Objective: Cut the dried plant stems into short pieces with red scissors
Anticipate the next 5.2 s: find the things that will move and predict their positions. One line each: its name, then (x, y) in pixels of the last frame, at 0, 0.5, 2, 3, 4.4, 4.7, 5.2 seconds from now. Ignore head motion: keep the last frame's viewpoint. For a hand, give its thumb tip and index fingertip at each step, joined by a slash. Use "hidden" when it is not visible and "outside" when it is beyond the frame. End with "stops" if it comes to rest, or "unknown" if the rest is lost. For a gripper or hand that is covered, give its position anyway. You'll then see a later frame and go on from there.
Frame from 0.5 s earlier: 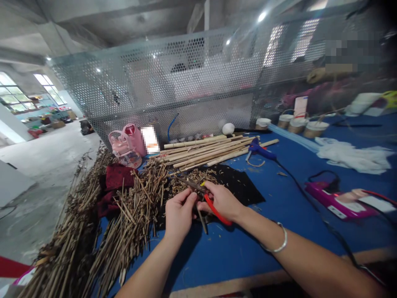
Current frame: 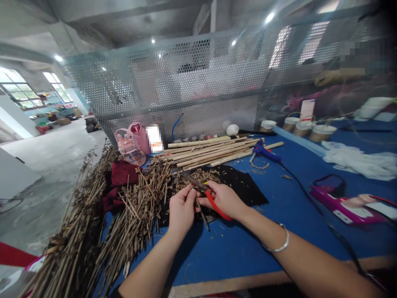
left hand: (199, 189)/(201, 187) (200, 191)/(204, 200) (197, 188)/(200, 195) (199, 191)/(196, 190) (200, 191)/(203, 190) (201, 192)/(204, 197) (201, 191)/(204, 190)
right hand: (200, 200)/(207, 195) (200, 209)/(206, 193) (200, 200)/(209, 196) (198, 209)/(205, 194) (200, 202)/(206, 193) stops

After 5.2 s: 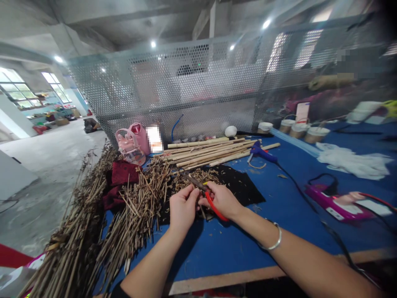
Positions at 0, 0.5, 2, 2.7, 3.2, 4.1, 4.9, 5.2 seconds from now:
left hand: (200, 189)/(203, 188) (197, 187)/(202, 191) (198, 189)/(201, 197) (197, 188)/(198, 190) (198, 190)/(197, 193) (198, 188)/(202, 195) (195, 186)/(194, 185) (196, 187)/(194, 188)

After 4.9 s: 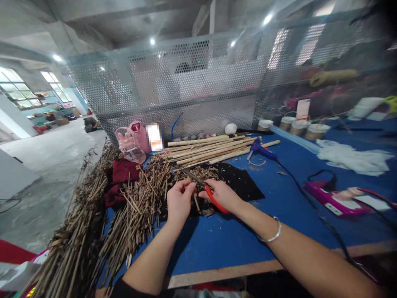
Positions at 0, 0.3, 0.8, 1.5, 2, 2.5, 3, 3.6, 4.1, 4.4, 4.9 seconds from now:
left hand: (194, 183)/(194, 182) (196, 184)/(194, 185) (198, 186)/(201, 186) (194, 183)/(194, 180) (196, 184)/(197, 182) (199, 185)/(201, 188) (196, 183)/(194, 184) (197, 184)/(194, 184) (196, 185)/(195, 185) (194, 185)/(195, 184) (197, 186)/(197, 189)
right hand: (199, 193)/(208, 194) (198, 201)/(205, 191) (198, 197)/(206, 189) (199, 194)/(206, 192) (199, 195)/(207, 190) (200, 195)/(206, 189) (199, 192)/(208, 192) (196, 199)/(203, 190) stops

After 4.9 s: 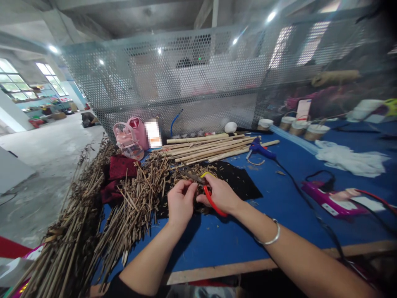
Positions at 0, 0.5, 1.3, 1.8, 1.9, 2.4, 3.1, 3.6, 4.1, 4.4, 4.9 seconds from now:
red and yellow handled scissors: (206, 189) (205, 187) (204, 189) (205, 188) (206, 189) (204, 187) (200, 184) stops
thin dried plant stem: (195, 184) (190, 180) (191, 181) (191, 181) (191, 181) (192, 178) (188, 176) stops
left hand: (195, 184)/(195, 187) (193, 181)/(190, 181) (195, 183)/(191, 182) (193, 180)/(195, 182) (193, 181)/(196, 183) (194, 181)/(197, 177) (192, 181)/(192, 175) (192, 182)/(191, 176) (192, 182)/(192, 176) (188, 180)/(189, 173) (192, 181)/(195, 178)
right hand: (196, 197)/(204, 188) (197, 190)/(206, 191) (196, 195)/(205, 191) (197, 197)/(203, 188) (197, 200)/(202, 188) (196, 192)/(203, 182) (192, 194)/(199, 178) (190, 193)/(201, 182) (192, 190)/(201, 180) (191, 189)/(200, 183) (190, 193)/(199, 180)

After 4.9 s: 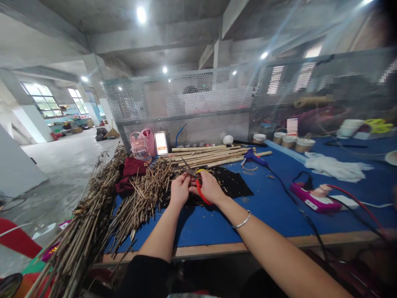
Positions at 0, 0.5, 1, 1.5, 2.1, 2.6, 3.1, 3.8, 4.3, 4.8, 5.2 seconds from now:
red and yellow handled scissors: (198, 182) (197, 183) (196, 182) (197, 182) (197, 182) (197, 182) (195, 182) (197, 179) (198, 179) (201, 175) (199, 179)
left hand: (191, 175)/(194, 174) (189, 176)/(192, 175) (188, 177)/(191, 174) (190, 175)/(192, 172) (190, 176)/(190, 172) (189, 177)/(187, 172) (187, 177)/(186, 173) (190, 175)/(192, 174) (188, 173)/(188, 170) (187, 172)/(187, 169) (189, 173)/(191, 172)
right hand: (190, 187)/(198, 177) (190, 188)/(200, 181) (189, 189)/(197, 180) (190, 188)/(196, 178) (189, 187)/(199, 181) (190, 185)/(199, 182) (191, 185)/(198, 183) (191, 187)/(198, 179) (193, 181)/(199, 177) (200, 179)/(201, 173) (193, 186)/(198, 174)

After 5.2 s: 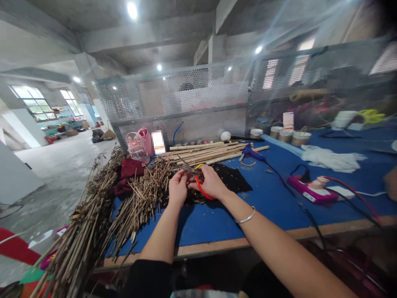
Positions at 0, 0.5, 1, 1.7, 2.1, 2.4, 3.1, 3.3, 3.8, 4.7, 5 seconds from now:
right hand: (192, 184)/(196, 172) (187, 185)/(196, 178) stops

